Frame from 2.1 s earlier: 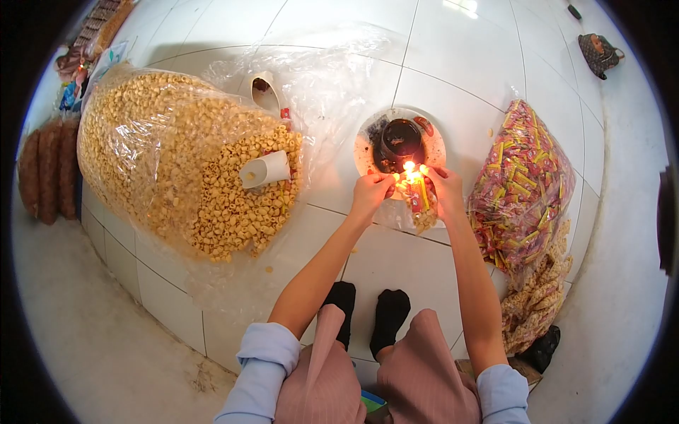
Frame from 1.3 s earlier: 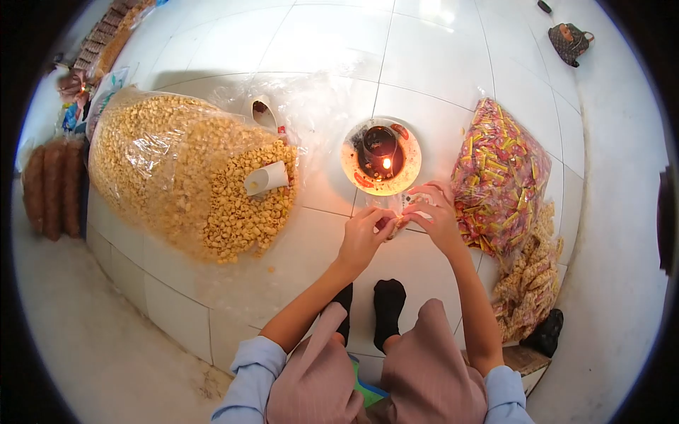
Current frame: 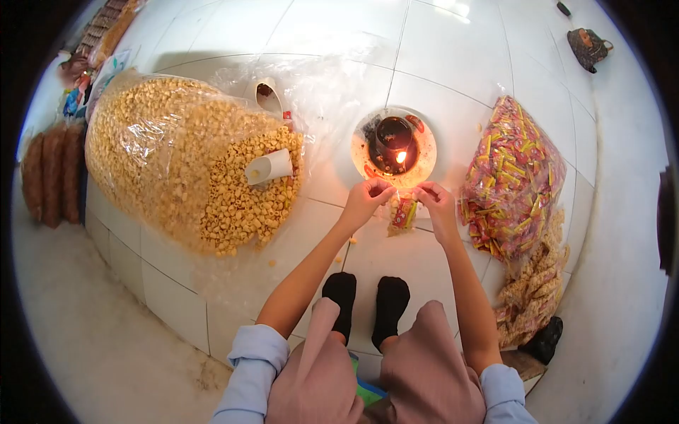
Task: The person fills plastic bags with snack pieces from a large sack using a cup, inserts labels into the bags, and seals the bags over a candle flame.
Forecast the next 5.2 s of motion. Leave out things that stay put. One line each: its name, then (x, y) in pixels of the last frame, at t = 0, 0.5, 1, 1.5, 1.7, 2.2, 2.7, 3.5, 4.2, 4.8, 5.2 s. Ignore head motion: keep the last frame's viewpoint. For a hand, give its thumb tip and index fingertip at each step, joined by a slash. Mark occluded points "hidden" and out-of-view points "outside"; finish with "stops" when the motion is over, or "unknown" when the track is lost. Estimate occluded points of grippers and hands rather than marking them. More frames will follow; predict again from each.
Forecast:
filled clear snack bag with red-yellow label: (403, 212) (401, 202) (403, 192) (403, 191) (406, 191) (415, 191) (404, 208) hidden (546, 326) (571, 318) (554, 293)
left hand: (393, 191)/(392, 192) (385, 178)/(387, 179) (383, 169)/(385, 169) (384, 168)/(386, 167) (388, 168)/(383, 164) (398, 169)/(379, 166) (384, 185)/(368, 181) unknown
right hand: (417, 190)/(415, 188) (416, 175)/(413, 174) (415, 168)/(413, 166) (416, 165)/(413, 163) (420, 164)/(417, 163) (433, 167)/(430, 165) (422, 184)/(421, 181) unknown

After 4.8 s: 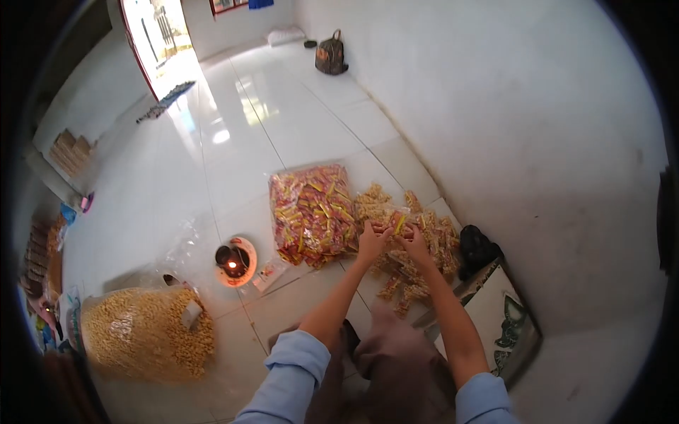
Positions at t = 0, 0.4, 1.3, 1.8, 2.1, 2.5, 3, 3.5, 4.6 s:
small clear plastic bag: hidden hidden hidden (256, 289) (254, 290) (251, 290) (225, 301) (178, 281) (198, 289)
left hand: (390, 228)/(378, 224) (395, 238)/(391, 229) (246, 313)/(245, 310) (252, 289)/(249, 292) (252, 292)/(247, 296) (243, 294)/(244, 295) (217, 303)/(222, 301) (163, 285)/(168, 278) (190, 283)/(186, 285)
right hand: (393, 236)/(403, 227) (400, 237)/(409, 228) (273, 284)/(270, 281) (262, 288)/(259, 281) (262, 288)/(260, 281) (261, 288)/(259, 281) (251, 293)/(253, 285) (198, 245)/(201, 235) (207, 263)/(207, 253)

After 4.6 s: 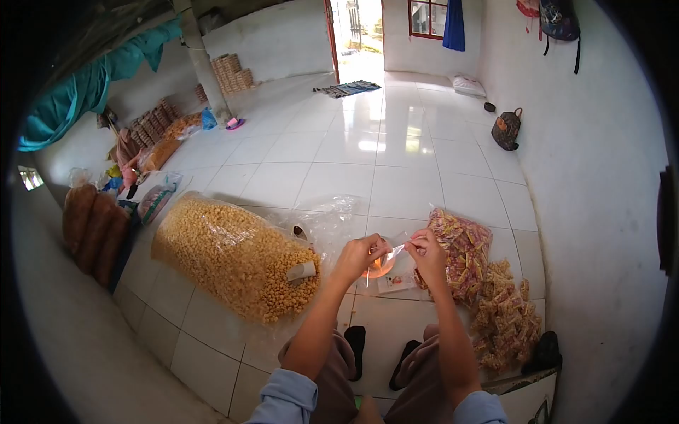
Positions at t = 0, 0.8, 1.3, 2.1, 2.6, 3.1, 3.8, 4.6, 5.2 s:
small clear plastic bag: (388, 258) (385, 264) (378, 260) (380, 258) (323, 265) (275, 288) (278, 302) (275, 298) (279, 270)
white plastic scoop cup: (301, 271) (301, 271) (301, 271) (301, 271) (301, 271) (302, 272) (324, 279) (292, 282) (290, 254)
left hand: (388, 250)/(379, 249) (377, 266)/(374, 259) (362, 256)/(361, 257) (352, 257)/(340, 228) (323, 268)/(319, 253) (283, 285)/(276, 284) (284, 301)/(276, 301) (281, 296)/(272, 295) (285, 269)/(275, 263)
right hand: (409, 244)/(416, 237) (395, 263)/(388, 258) (412, 256)/(405, 250) (412, 259)/(406, 255) (332, 261)/(326, 256) (303, 271)/(300, 262) (325, 274)/(310, 262) (290, 284)/(280, 269) (292, 246)/(276, 241)

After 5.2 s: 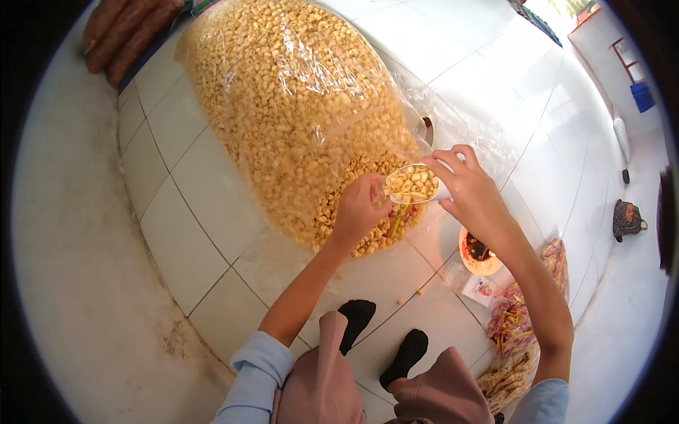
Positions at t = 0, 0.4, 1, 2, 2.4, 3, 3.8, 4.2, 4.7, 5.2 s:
small clear plastic bag: (379, 197) (377, 194) (354, 191) (453, 246) hidden (554, 369) (508, 322) (548, 348) (573, 413) (554, 413)
white plastic scoop cup: (417, 183) (408, 178) (405, 180) (399, 194) stops
red and yellow label sachet: hidden hidden hidden hidden hidden hidden hidden (585, 373) hidden outside
left hand: (390, 201)/(381, 181) (389, 204)/(374, 178) (371, 194)/(357, 176) (448, 269)/(449, 238) (590, 419)/(604, 392) (554, 378)/(560, 363) (508, 332)/(508, 319) (542, 361)/(551, 345) outside/(584, 402) (553, 422)/(573, 396)
right hand: (450, 197)/(428, 163) (437, 187)/(415, 157) (421, 197)/(417, 166) (508, 254)/(509, 248) unknown

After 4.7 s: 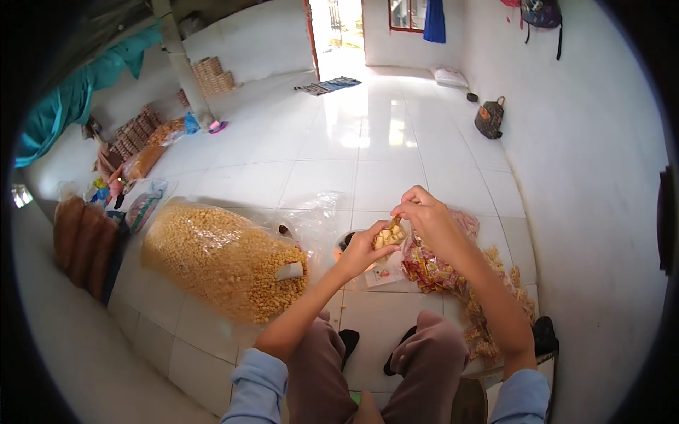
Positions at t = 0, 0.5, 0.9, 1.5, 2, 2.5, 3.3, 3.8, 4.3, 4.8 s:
small clear plastic bag: (388, 238) (360, 252) (349, 256) (357, 247) (354, 245) (352, 247) (360, 238) (356, 233) (359, 243) (361, 239)
red and yellow label sachet: (395, 222) (352, 235) (346, 239) hidden hidden hidden hidden hidden hidden hidden
left hand: (399, 247)/(391, 227) (370, 255)/(361, 236) (360, 255)/(353, 234) (367, 255)/(363, 230) (366, 258)/(363, 230) (364, 251)/(361, 229) (359, 239)/(353, 224) (355, 233)/(351, 220) (353, 227)/(352, 217) (352, 225)/(355, 221)
right hand: (402, 217)/(401, 213) (359, 228)/(363, 226) (354, 231)/(350, 231) (361, 227)/(360, 226) (361, 218)/(357, 219) (358, 221)/(356, 217) (362, 235)/(365, 224) (357, 244)/(361, 229) (360, 234)/(362, 225) (369, 223)/(371, 215)

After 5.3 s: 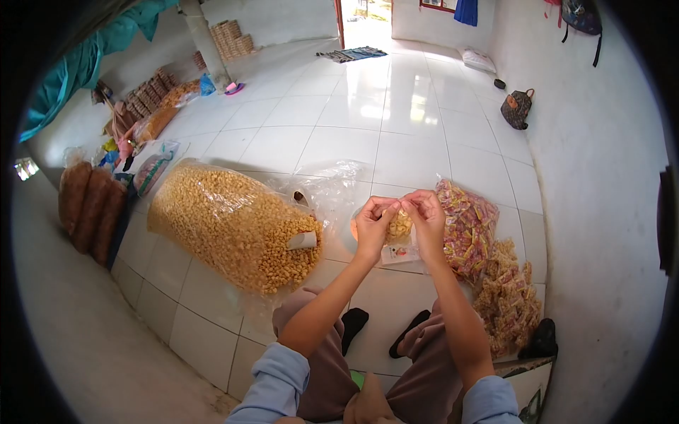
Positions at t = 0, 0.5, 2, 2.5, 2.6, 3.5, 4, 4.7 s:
left hand: (394, 202)/(393, 200) (387, 202)/(387, 204) (411, 226)/(408, 218) (403, 212)/(401, 201) (395, 208)/(394, 202) (390, 203)/(376, 193) (386, 199)/(383, 196) (383, 206)/(384, 201)
right hand: (405, 201)/(410, 197) (408, 203)/(409, 200) (417, 201)/(418, 199) (410, 205)/(412, 205) (407, 207)/(410, 206) (416, 204)/(417, 202) (421, 202)/(423, 199) (415, 208)/(418, 204)

